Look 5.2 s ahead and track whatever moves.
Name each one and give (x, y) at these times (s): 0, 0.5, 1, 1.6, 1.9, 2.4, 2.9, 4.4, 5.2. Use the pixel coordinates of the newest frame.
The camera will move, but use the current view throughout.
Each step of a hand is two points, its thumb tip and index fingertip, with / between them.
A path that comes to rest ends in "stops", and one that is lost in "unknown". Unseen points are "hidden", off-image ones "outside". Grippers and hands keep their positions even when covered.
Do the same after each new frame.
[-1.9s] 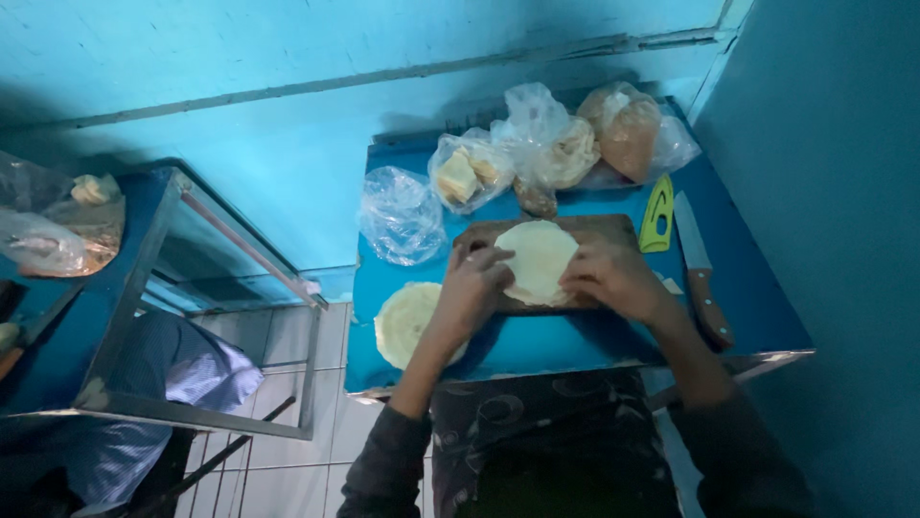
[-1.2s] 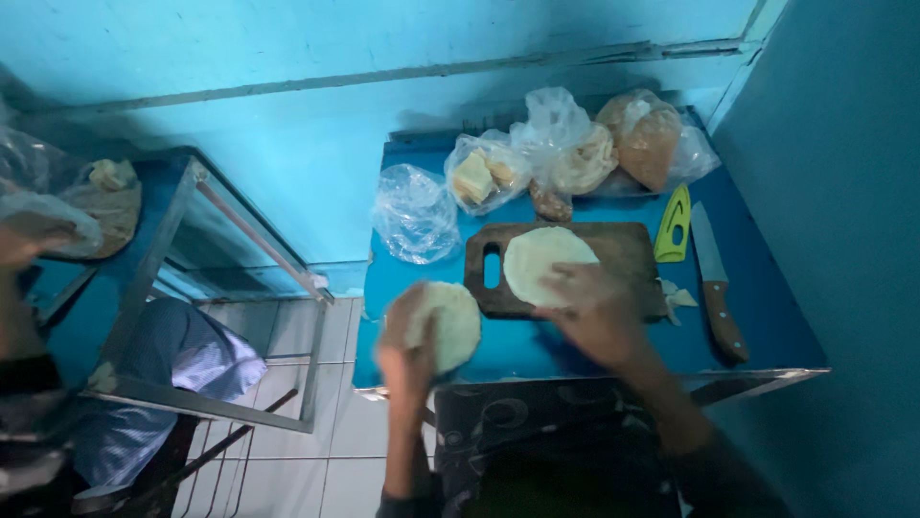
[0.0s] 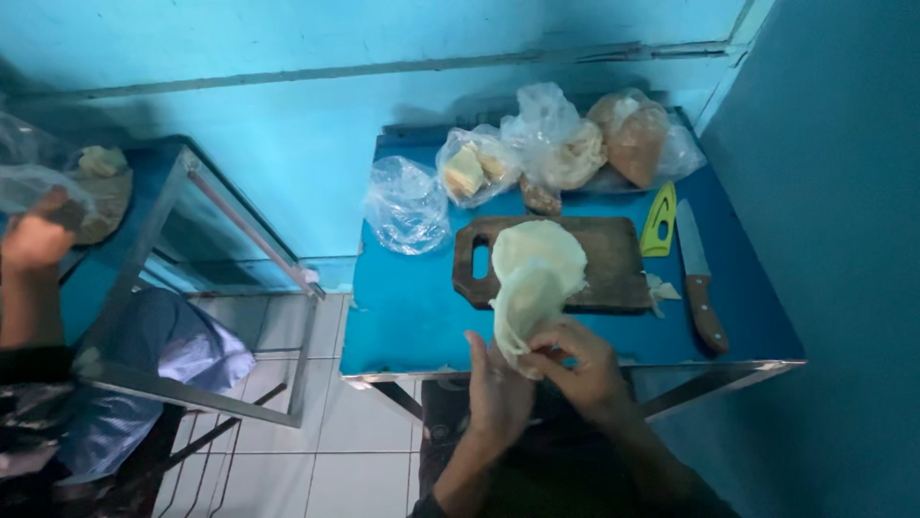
stack of thin pastry wrappers: (526, 314) (528, 339) (517, 351) (521, 353) (520, 353) (523, 364) (495, 353) (416, 351) (504, 323)
thin round pastry wrapper: hidden hidden hidden hidden hidden hidden (554, 363) (544, 257) (541, 258)
left hand: (469, 338)/(526, 312) (510, 347)/(513, 317) (505, 352)/(516, 341) (517, 365)/(518, 336) (509, 366)/(515, 336) (505, 354)/(515, 337) (466, 343)/(482, 333) (376, 356)/(398, 330) (507, 341)/(505, 312)
right hand: (527, 364)/(530, 344) (581, 316)/(560, 315) (569, 321)/(561, 324) (550, 352)/(546, 334) (555, 336)/(551, 330) (559, 334)/(552, 324) (569, 332)/(542, 321) (548, 298)/(538, 281) (526, 339)/(523, 330)

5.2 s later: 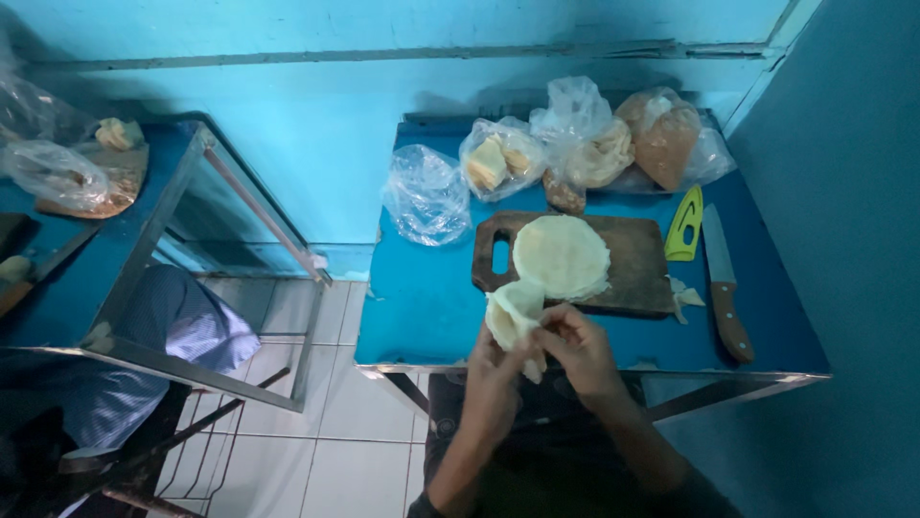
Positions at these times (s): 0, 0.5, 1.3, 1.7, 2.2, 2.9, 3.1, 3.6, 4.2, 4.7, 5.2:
stack of thin pastry wrappers: (515, 319) (526, 344) (522, 343) (519, 340) (484, 341) (373, 349) (396, 353) (412, 357) (469, 332) (495, 326) (522, 326)
thin round pastry wrapper: hidden hidden hidden hidden (536, 338) (652, 285) (640, 205) (559, 253) stops
left hand: (518, 338)/(517, 309) (513, 346)/(519, 321) (531, 361)/(498, 316) (497, 355)/(498, 327) (464, 334)/(467, 322) (353, 349)/(357, 334) (367, 350)/(372, 334) (387, 351)/(393, 335) (433, 332)/(458, 314) (462, 322)/(486, 306) (491, 329)/(501, 303)
right hand: (537, 336)/(534, 328) (556, 330)/(554, 311) (551, 348)/(546, 327) (553, 356)/(541, 304) (577, 323)/(543, 315) (681, 271)/(663, 267) (626, 219)/(625, 208) (570, 287)/(556, 269) (621, 259)/(621, 248) (576, 275)/(585, 250) (536, 319)/(535, 311)

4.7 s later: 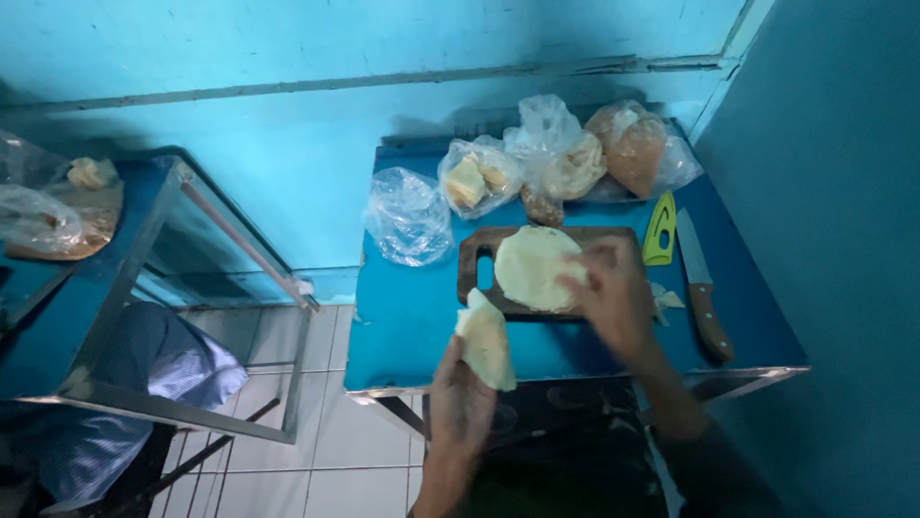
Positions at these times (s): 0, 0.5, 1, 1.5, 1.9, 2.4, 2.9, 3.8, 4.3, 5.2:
stack of thin pastry wrappers: (486, 341) (513, 339) (506, 334) (514, 341) (480, 350) (447, 364) (411, 353) (373, 383) (484, 339) (516, 338)
thin round pastry wrapper: hidden hidden hidden hidden (528, 339) (511, 360) (570, 353) (544, 265) stops
left hand: (452, 340)/(475, 322) (482, 344)/(490, 318) (477, 344)/(494, 332) (490, 357)/(494, 338) (474, 350)/(443, 328) (458, 361)/(423, 335) (375, 356)/(353, 342) (356, 378)/(338, 362) (451, 347)/(427, 310) (516, 353)/(491, 332)
right hand: (561, 285)/(569, 260) (526, 332)/(524, 323) (552, 319)/(529, 306) (547, 327)/(536, 314) (550, 338)/(543, 309) (555, 344)/(526, 329) (592, 324)/(558, 321) (550, 300)/(538, 288) (531, 355)/(531, 331) (545, 339)/(536, 330)

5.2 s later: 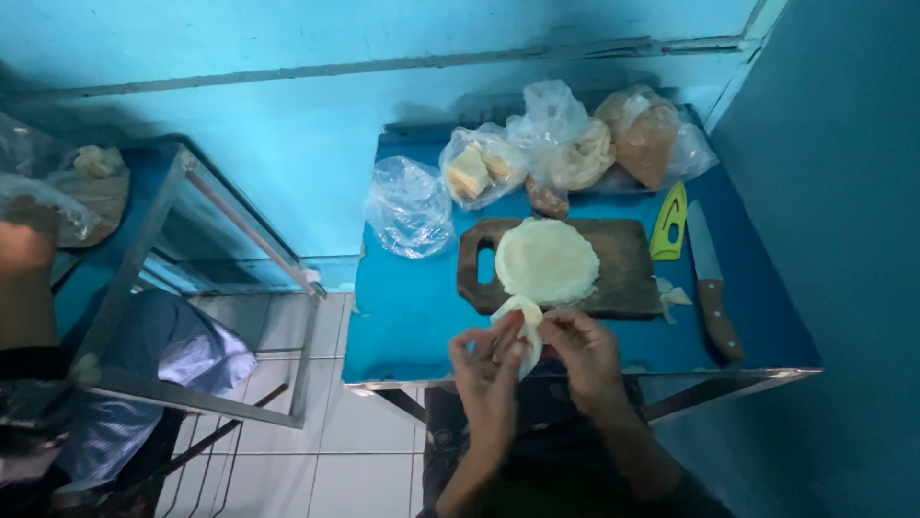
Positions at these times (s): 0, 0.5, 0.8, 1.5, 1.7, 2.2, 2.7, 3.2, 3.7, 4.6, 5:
stack of thin pastry wrappers: (519, 331) (531, 344) (516, 342) (533, 342) (532, 334) (529, 331) (519, 315) (550, 328) (531, 319) (465, 324) (444, 308)
left hand: (518, 346)/(493, 324) (512, 340)/(516, 340) (477, 337)/(493, 327) (503, 346)/(483, 300) (510, 362)/(452, 304) (526, 339)/(524, 322) (510, 339)/(522, 322) (523, 347)/(513, 321) (528, 349)/(524, 346) (432, 321)/(447, 316) (410, 303)/(421, 302)
right hand: (548, 332)/(540, 322) (557, 331)/(561, 315) (570, 331)/(576, 289) (568, 349)/(561, 296) (568, 321)/(564, 280) (528, 318)/(530, 279) (539, 336)/(543, 308) (572, 303)/(574, 274) (540, 332)/(557, 279) (629, 302)/(627, 261) (643, 300)/(643, 250)

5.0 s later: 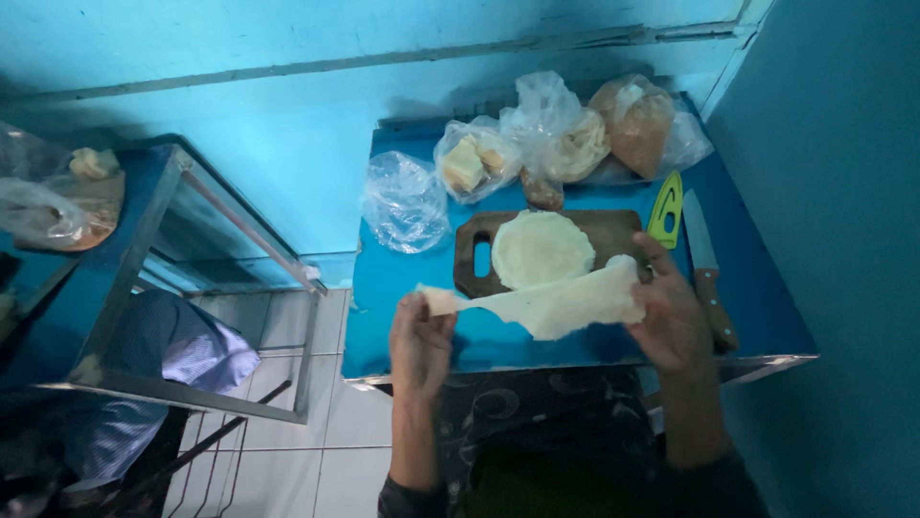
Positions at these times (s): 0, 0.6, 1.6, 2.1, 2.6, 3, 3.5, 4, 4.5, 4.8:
stack of thin pastry wrappers: (443, 302) (535, 320) (548, 337) (555, 337) (538, 317) (499, 351) stops
thin round pastry wrapper: (566, 302) (536, 305) (544, 299) (542, 299) (592, 252) (620, 243) (562, 255) (545, 246) (541, 254) (541, 254)
left hand: (409, 298)/(420, 297) (521, 322)/(508, 298) (517, 315)/(505, 308) (532, 313)/(528, 306) (506, 328)/(503, 317) (452, 319)/(464, 284) (546, 248)/(541, 241) (514, 238)/(522, 227) (519, 295)/(521, 284) (506, 296)/(508, 289)
right hand: (640, 290)/(640, 240) (545, 289)/(533, 266) (546, 272)/(551, 240) (542, 274)/(545, 244) (624, 210)/(641, 183) (627, 213)/(640, 183) (584, 225)/(581, 197) (565, 230)/(563, 219) (576, 284)/(573, 284) (584, 296)/(574, 294)

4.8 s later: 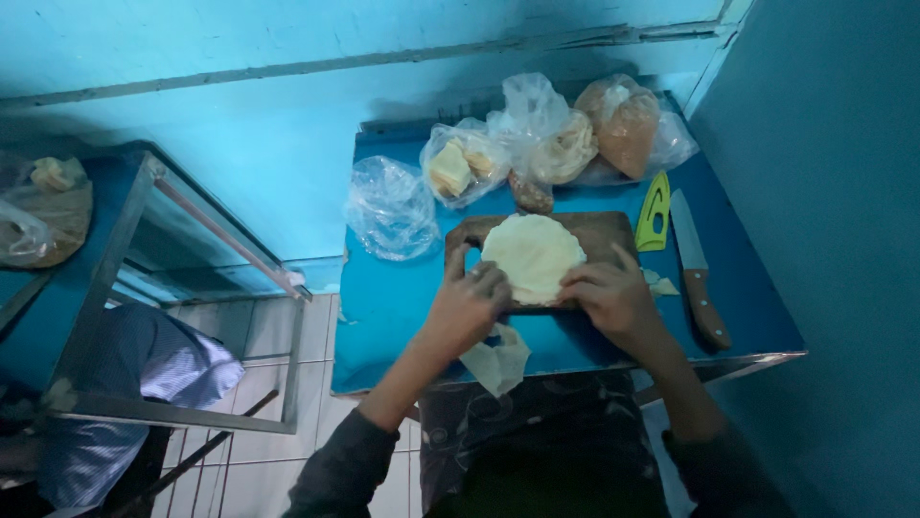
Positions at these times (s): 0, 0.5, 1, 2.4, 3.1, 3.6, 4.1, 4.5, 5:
stack of thin pastry wrappers: (497, 361) (497, 361) (497, 361) (509, 348) (519, 320) (531, 266) (535, 242) (526, 241) (537, 249)
left hand: (497, 299)/(498, 292) (503, 272)/(505, 265) (513, 270)/(512, 266) (478, 353)/(471, 346) (495, 298)/(500, 297) (495, 255)/(493, 247) (498, 210)/(487, 193) (499, 215)/(496, 201) (520, 231)/(532, 214)
right hand: (575, 297)/(565, 296) (530, 279)/(535, 275) (538, 259)/(539, 260) (529, 353)/(533, 334) (531, 318)/(525, 290) (553, 233)/(549, 232) (543, 199)/(548, 210) (538, 215)/(548, 215) (538, 222)/(554, 218)

